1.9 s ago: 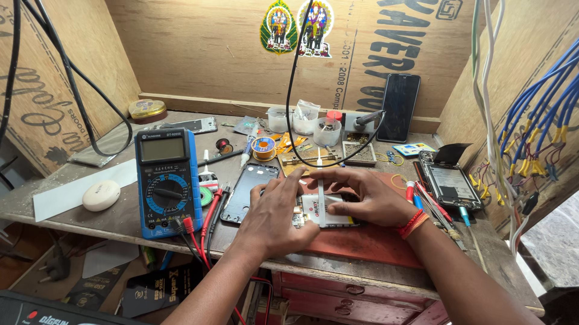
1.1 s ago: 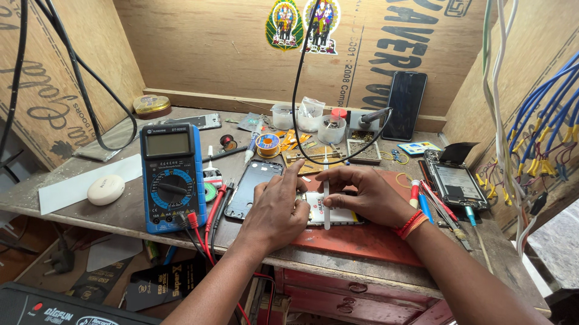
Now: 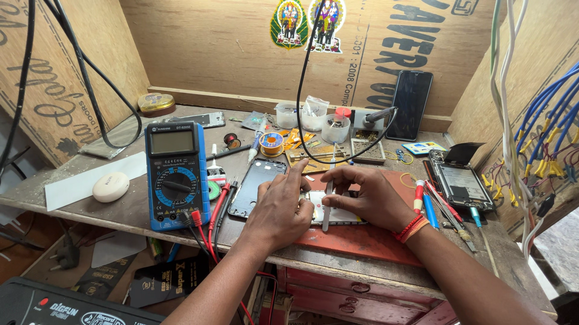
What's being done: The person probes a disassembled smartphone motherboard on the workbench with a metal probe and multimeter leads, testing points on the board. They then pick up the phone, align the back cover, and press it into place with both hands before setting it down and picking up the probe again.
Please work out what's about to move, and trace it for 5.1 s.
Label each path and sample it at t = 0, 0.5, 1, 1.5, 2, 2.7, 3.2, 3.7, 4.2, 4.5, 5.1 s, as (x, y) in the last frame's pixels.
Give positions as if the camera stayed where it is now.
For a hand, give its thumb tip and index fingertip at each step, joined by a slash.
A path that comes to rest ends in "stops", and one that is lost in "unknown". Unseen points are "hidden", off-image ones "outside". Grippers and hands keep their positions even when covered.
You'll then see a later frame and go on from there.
metal tweezers: (329, 190) (331, 190) (331, 190) (343, 172) (348, 165) (347, 172) (361, 161) (379, 149) (375, 153) (358, 168) (356, 174)
left hand: (302, 203)/(302, 160) (303, 203)/(303, 160) (304, 204)/(303, 160) (315, 228)/(307, 165) (317, 228)/(307, 164) (317, 229)/(310, 168) (318, 230)/(312, 175) stops
right hand: (325, 202)/(324, 183) (325, 201)/(324, 182) (327, 199)/(326, 182) (343, 180)/(341, 178) (348, 177)/(341, 176) (350, 180)/(343, 163) (345, 177)/(350, 180) (370, 149)/(368, 153) (362, 160)/(361, 165) (353, 172)/(346, 177) (347, 172)/(344, 178)

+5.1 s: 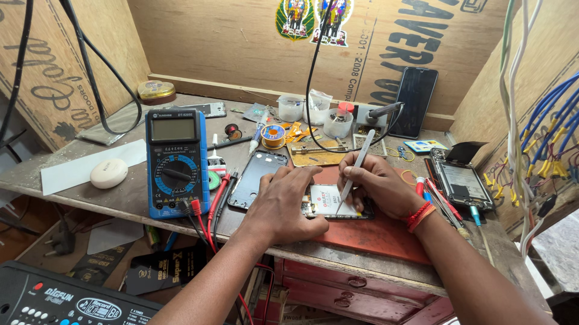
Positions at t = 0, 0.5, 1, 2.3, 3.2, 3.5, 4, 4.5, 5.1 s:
right hand: (347, 167)/(344, 173) (343, 168)/(342, 175) (343, 171)/(342, 177) (343, 171)/(343, 179) (351, 163)/(352, 175) (349, 165)/(353, 181) stops

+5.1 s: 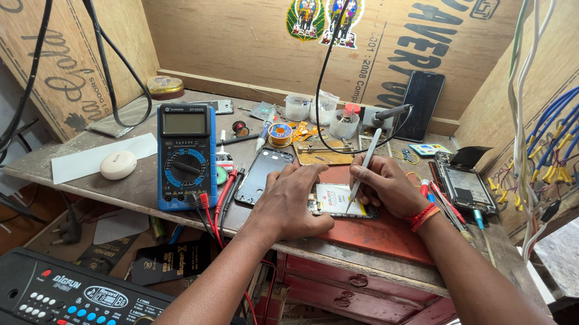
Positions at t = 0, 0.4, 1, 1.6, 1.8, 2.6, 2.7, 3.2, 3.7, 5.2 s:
left hand: (324, 222)/(321, 166) (324, 221)/(321, 167) (325, 221)/(320, 165) (325, 220)/(320, 165) (325, 221)/(320, 166) (325, 221)/(320, 165) (325, 220)/(321, 165) (326, 220)/(321, 165) (323, 221)/(320, 167) (313, 183)/(311, 154)
right hand: (353, 167)/(356, 181) (353, 168)/(356, 180) (355, 167)/(355, 177) (354, 168)/(356, 178) (354, 168)/(356, 177) (356, 168)/(357, 177) (355, 168)/(357, 179) (355, 169)/(357, 179) (360, 157)/(363, 176) (366, 160)/(367, 178)

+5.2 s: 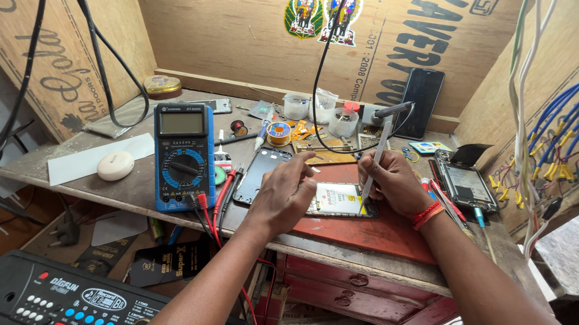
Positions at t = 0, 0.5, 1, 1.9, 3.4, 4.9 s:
metal tweezers: (375, 167) (377, 171) (361, 165) (353, 173) (359, 175) (359, 175)
left hand: (313, 182)/(310, 153) (306, 174)/(308, 152) (310, 173)/(309, 152) (304, 167)/(305, 150) stops
right hand: (365, 158)/(367, 176) (364, 170)/(368, 187) (353, 175)/(350, 177) (339, 182)/(336, 181) (340, 184)/(341, 186) (344, 180)/(342, 184)

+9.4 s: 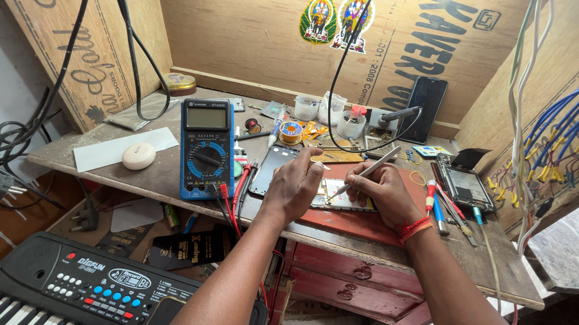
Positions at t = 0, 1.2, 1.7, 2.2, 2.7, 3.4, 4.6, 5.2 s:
right hand: (351, 177)/(350, 181) (345, 184)/(345, 185) (347, 187)/(348, 186) (350, 184)/(350, 183) (348, 190)/(349, 187) (348, 185)/(347, 186) stops

